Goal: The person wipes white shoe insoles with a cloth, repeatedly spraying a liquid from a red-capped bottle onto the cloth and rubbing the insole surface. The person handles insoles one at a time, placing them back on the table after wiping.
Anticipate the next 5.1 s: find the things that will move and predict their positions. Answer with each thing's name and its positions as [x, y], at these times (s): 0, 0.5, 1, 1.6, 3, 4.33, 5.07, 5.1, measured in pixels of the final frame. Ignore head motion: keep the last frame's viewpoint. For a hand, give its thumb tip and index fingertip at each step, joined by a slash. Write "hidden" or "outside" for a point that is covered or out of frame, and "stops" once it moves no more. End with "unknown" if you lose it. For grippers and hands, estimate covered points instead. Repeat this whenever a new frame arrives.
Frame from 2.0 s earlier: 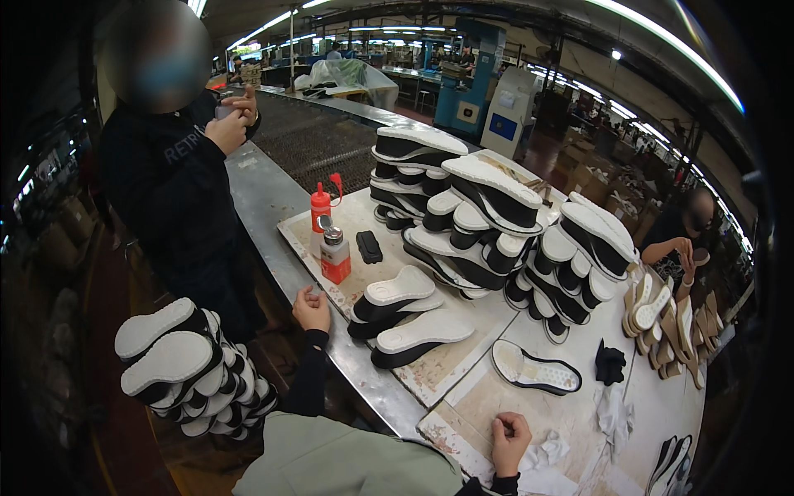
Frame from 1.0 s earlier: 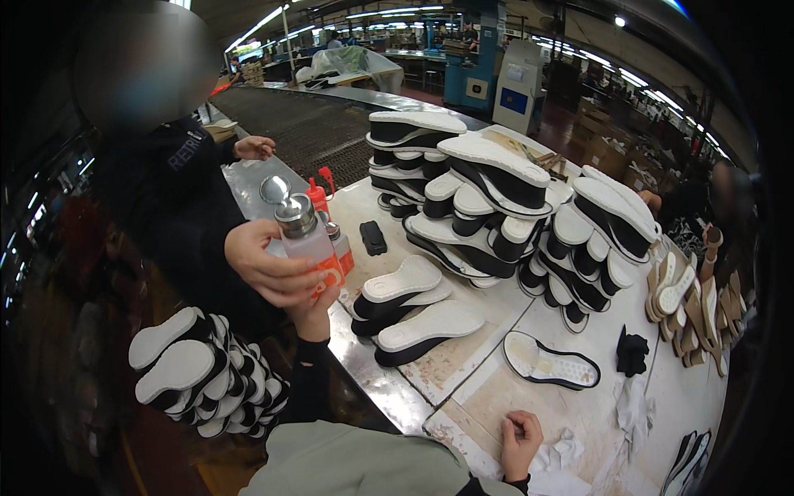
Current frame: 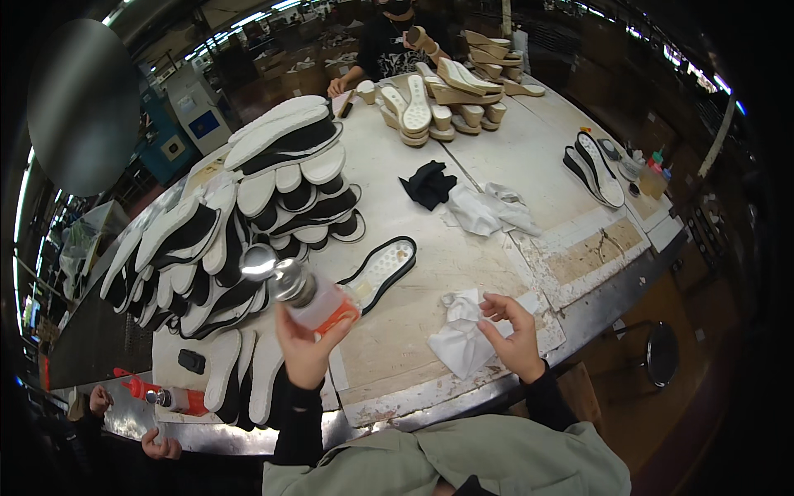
clear pump bottle with orange label: [318, 304] [468, 246] stops
white wiping cloth: [465, 332] [465, 332] [470, 329] [451, 316] [482, 214] [510, 225] [448, 335] [444, 338]
black and white wedge sole: [376, 275] [376, 275] [376, 275] [376, 275] [386, 325] [366, 333] [388, 343] [387, 342]
left hand: [351, 323]/[311, 282] [472, 269]/[458, 237] [451, 289]/[439, 259] [447, 326]/[445, 307] [378, 360]/[373, 325] [382, 379]/[343, 339] [387, 385]/[361, 355] [387, 385]/[361, 355]
right hand: [483, 325]/[487, 298] [514, 326]/[520, 306] [453, 306]/[462, 290] [449, 297]/[448, 297] [478, 222]/[481, 214] [510, 209]/[513, 205] [394, 348]/[389, 339] [390, 352]/[384, 343]

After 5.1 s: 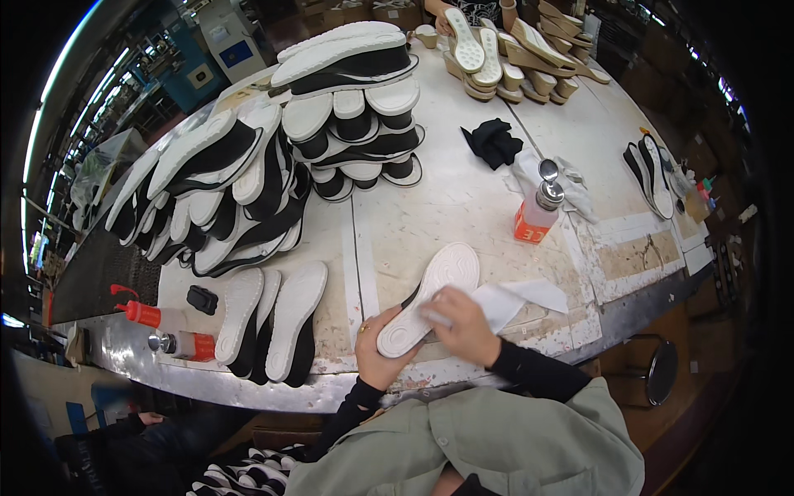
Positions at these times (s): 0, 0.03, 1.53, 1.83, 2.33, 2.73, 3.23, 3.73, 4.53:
white wiping cloth: [499, 304] [495, 306] [533, 291] [485, 328] [491, 322] [481, 320] [484, 321] [479, 324] [488, 284]
black and white wedge sole: [428, 300] [427, 299] [430, 291] [432, 286] [432, 282] [431, 282] [429, 284] [429, 284] [272, 318]
left hand: [418, 345]/[395, 309] [417, 344]/[395, 308] [421, 338]/[399, 306] [424, 336]/[401, 304] [425, 334]/[403, 300] [420, 332]/[401, 297] [420, 335]/[402, 299] [421, 332]/[401, 297] [299, 345]/[260, 333]
right hand: [435, 307]/[431, 296] [430, 310]/[425, 300] [472, 243]/[476, 241] [418, 339]/[414, 327] [412, 332]/[397, 324] [408, 344]/[390, 339] [415, 347]/[399, 345] [411, 347]/[395, 343] [483, 249]/[486, 246]

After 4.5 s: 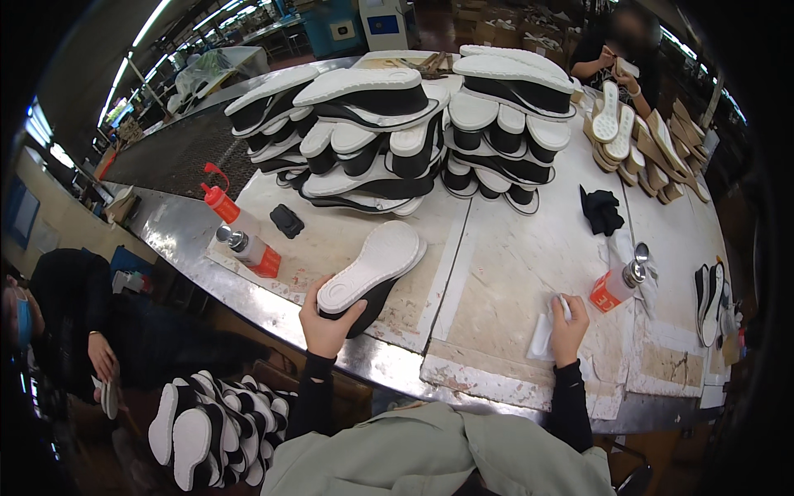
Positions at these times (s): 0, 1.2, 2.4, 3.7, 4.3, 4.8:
white wiping cloth: [546, 332] [539, 333] [601, 337] [551, 335] [562, 314] [568, 330]
black and white wedge sole: [368, 269] [338, 263] stops
black and white wedge sole: [514, 77] [524, 77] [513, 228] [479, 327] stops
black and white wedge sole: [514, 100] [526, 103] [524, 253] [498, 240] stops
left hand: [367, 307]/[333, 279] [509, 94]/[490, 46] [475, 244]/[483, 205] [456, 390]/[453, 330] [446, 382]/[455, 328] [449, 379]/[455, 327]
right hand: [556, 300]/[559, 298] [545, 302]/[549, 299] [625, 265]/[630, 262] [491, 348]/[492, 334] [501, 287]/[503, 278] [514, 315]/[518, 309]

